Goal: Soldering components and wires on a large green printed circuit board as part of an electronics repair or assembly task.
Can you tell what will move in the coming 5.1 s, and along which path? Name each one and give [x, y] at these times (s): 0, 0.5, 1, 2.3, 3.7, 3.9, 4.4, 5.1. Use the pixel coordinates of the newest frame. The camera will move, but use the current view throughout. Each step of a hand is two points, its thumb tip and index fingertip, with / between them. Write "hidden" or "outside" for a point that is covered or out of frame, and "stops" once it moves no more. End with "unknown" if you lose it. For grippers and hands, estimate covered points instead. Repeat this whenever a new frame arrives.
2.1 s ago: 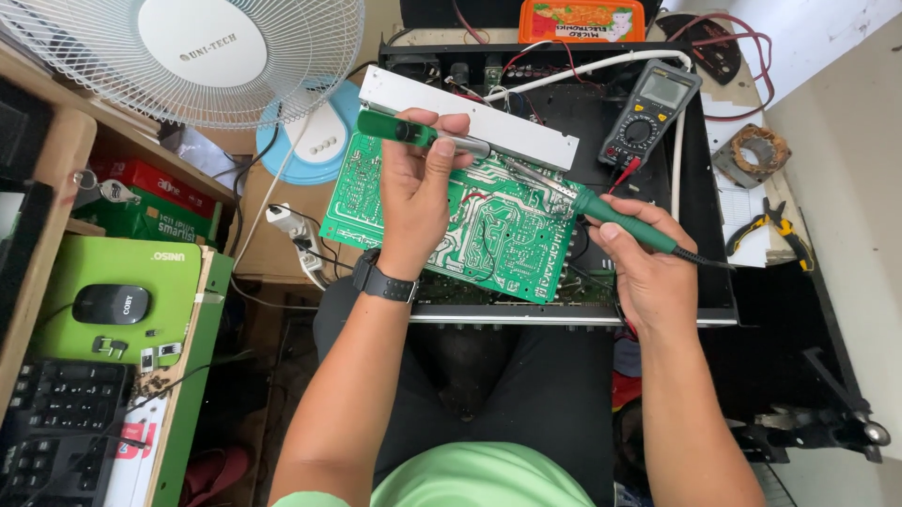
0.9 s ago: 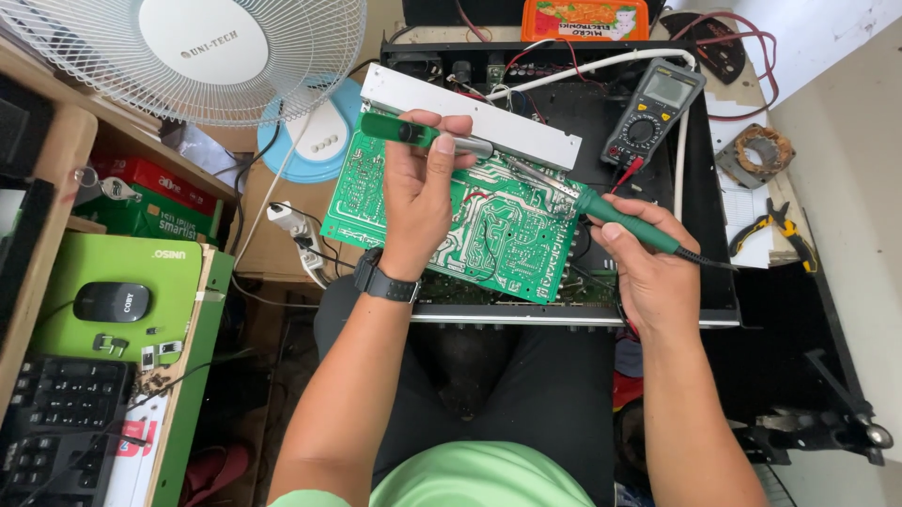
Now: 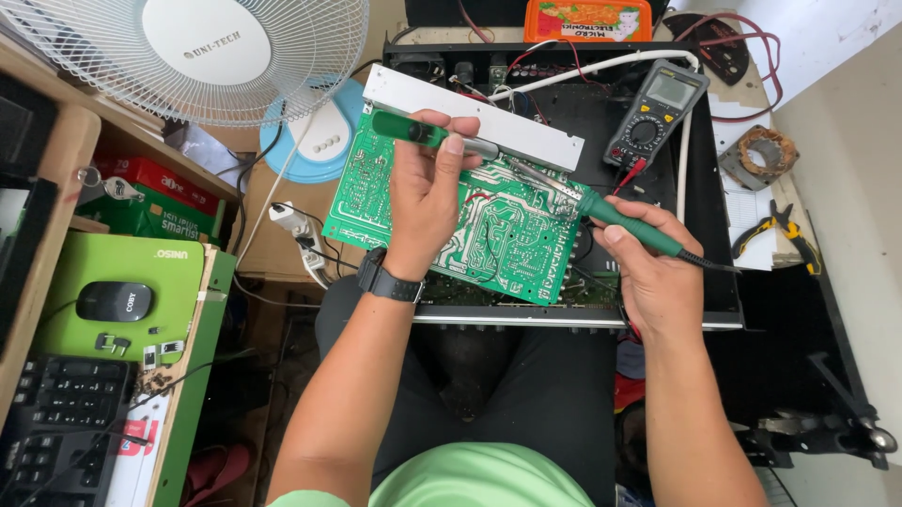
green-handled soldering iron: [615, 218] [616, 217] [626, 209] [631, 215] [861, 167] [861, 157] [858, 159] [831, 160]
green and silver desoldering pump: [437, 137] [459, 133] [355, 159] [459, 274] [464, 251] [470, 251] [479, 244] [433, 193]
left hand: [451, 139]/[445, 120] [473, 135]/[469, 117] [348, 155]/[358, 127] [458, 218]/[475, 294] [442, 213]/[485, 260] [449, 211]/[489, 263] [461, 207]/[499, 255] [446, 195]/[452, 165]
right hand: [607, 229]/[620, 207] [608, 229]/[622, 206] [638, 225]/[646, 205] [639, 219]/[650, 202] [843, 161]/[865, 161] [835, 155]/[857, 157] [839, 157]/[854, 162] [669, 217]/[685, 196]

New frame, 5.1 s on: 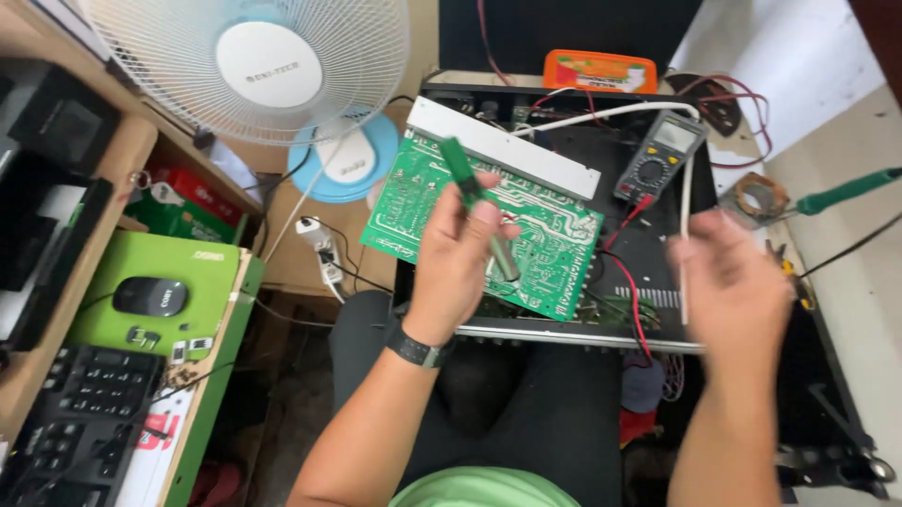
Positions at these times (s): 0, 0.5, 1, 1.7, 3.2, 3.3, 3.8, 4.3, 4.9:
green and silver desoldering pump: [476, 204] [610, 292] [623, 295] [619, 291] [544, 309] [531, 312] [440, 280] [476, 276] [478, 270]
left hand: [489, 206]/[494, 181] [555, 312]/[560, 279] [503, 278]/[504, 272] [489, 274]/[493, 271] [527, 305]/[547, 262] [527, 306]/[544, 263] [489, 301]/[483, 274] [527, 303]/[524, 279] [524, 295]/[520, 273]
right hand: [682, 242]/[696, 224] [573, 278]/[579, 260] [574, 283]/[592, 259] [575, 284]/[590, 259] [522, 310]/[532, 285] [527, 317]/[534, 288] [775, 270]/[765, 255] [730, 194]/[721, 230] [728, 190]/[736, 233]

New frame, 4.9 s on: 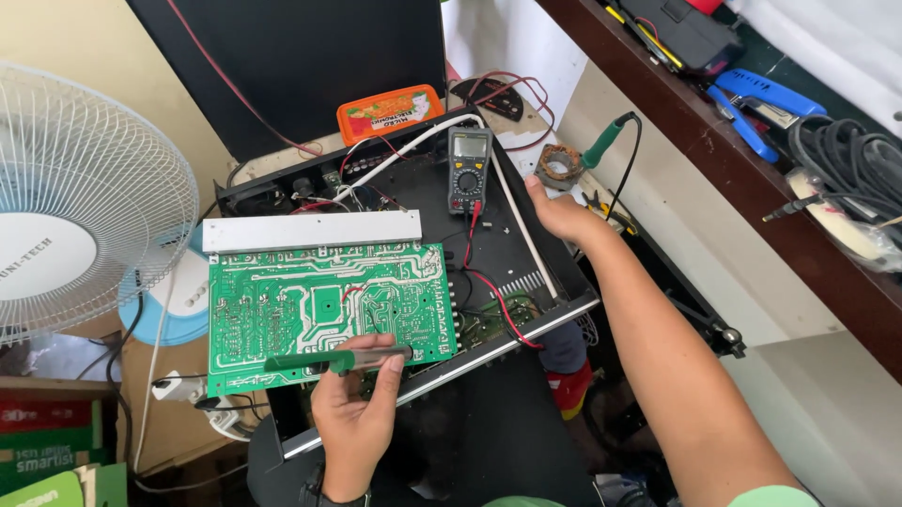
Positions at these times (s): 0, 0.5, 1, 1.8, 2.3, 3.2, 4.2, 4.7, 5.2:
green and silver desoldering pump: [340, 362] [334, 355] [295, 348] [258, 378] [259, 381] [258, 393] [257, 388] [274, 382] [286, 381]
metal tweezers: hidden [538, 184] [479, 200] [386, 318] [424, 280] [561, 188] [514, 233] [504, 239] [502, 241]
left hand: [396, 360]/[383, 342] [390, 355]/[377, 336] [357, 344]/[329, 331] [320, 359]/[288, 350] [332, 358]/[298, 351] [323, 365]/[296, 357] [328, 368]/[296, 358] [340, 364]/[307, 351] [354, 369]/[317, 349]
right hand: [528, 174]/[558, 198] [531, 187]/[532, 213] [488, 220]/[490, 198] [385, 318]/[378, 317] [428, 284]/[425, 283] [568, 193]/[568, 189] [516, 240]/[513, 233] [514, 251]/[519, 243] [507, 251]/[522, 244]

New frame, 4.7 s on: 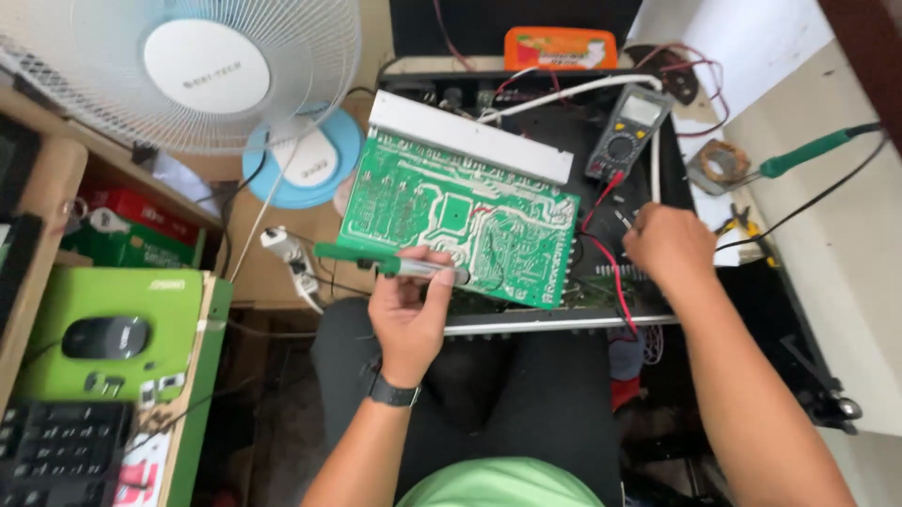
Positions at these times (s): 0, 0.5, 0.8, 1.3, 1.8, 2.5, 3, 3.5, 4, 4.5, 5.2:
green and silver desoldering pump: [390, 265] [396, 269] [411, 255] [511, 269] [653, 190] [630, 185] [631, 187] [631, 188] [629, 189] [675, 202] [731, 247]
left hand: [450, 272]/[427, 248] [460, 282]/[435, 251] [461, 275]/[445, 245] [520, 338]/[506, 336] [468, 305]/[472, 300] [447, 277]/[447, 270] [448, 282]/[448, 281] [449, 282]/[448, 282] [451, 281]/[450, 282] [526, 283]/[525, 278] [613, 218]/[609, 228]
right hand: [633, 236]/[639, 231] [624, 235]/[641, 233] [600, 221]/[600, 222] [504, 284]/[483, 255] [638, 198]/[629, 171] [629, 170]/[608, 157] [630, 175]/[607, 165] [632, 173]/[608, 166] [620, 185]/[610, 158] [649, 208]/[671, 167] [718, 246]/[748, 224]

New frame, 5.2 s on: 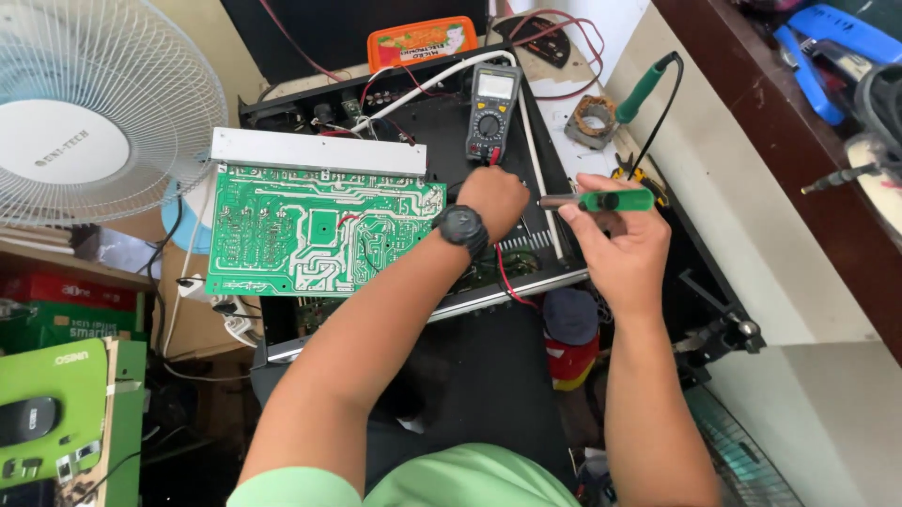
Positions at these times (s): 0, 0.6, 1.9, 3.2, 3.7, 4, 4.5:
green and silver desoldering pump: [595, 201] [599, 207] [583, 248] stops
left hand: [507, 196]/[506, 206] [503, 182]/[502, 183] [393, 266]/[400, 267] [440, 270]/[443, 267] [447, 257]/[455, 263] [422, 244]/[435, 253] [418, 256]/[423, 267]
right hand: [565, 206]/[583, 178] [575, 210]/[592, 184] [557, 245]/[561, 235] [578, 223]/[585, 205] [469, 253]/[461, 256] [600, 143]/[636, 133] [640, 96]/[633, 100]

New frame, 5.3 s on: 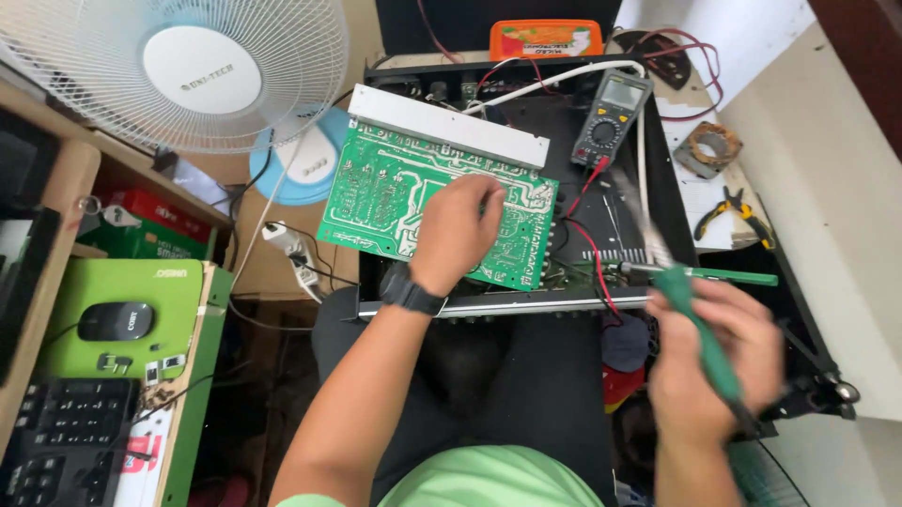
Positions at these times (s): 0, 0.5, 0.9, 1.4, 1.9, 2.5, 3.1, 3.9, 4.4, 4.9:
green-handled soldering iron: [685, 307] [608, 262] [604, 251] [600, 249] [598, 247] [591, 248] [588, 251] stops
left hand: [499, 193]/[499, 204] [508, 179]/[506, 181] [512, 175]/[509, 179] [511, 177]/[508, 180] [511, 180]/[507, 183] [512, 180]/[507, 184] [514, 178]/[509, 183] [512, 180]/[507, 183] [480, 183]/[478, 186] [462, 201]/[461, 201]
right hand: [674, 308]/[701, 309] [608, 261]/[611, 252] [603, 251]/[608, 243] [599, 247]/[604, 238] [599, 245]/[603, 237] [589, 248]/[597, 239] [582, 251]/[591, 239] [580, 253]/[590, 238] [575, 254]/[584, 242] [574, 257]/[585, 246]

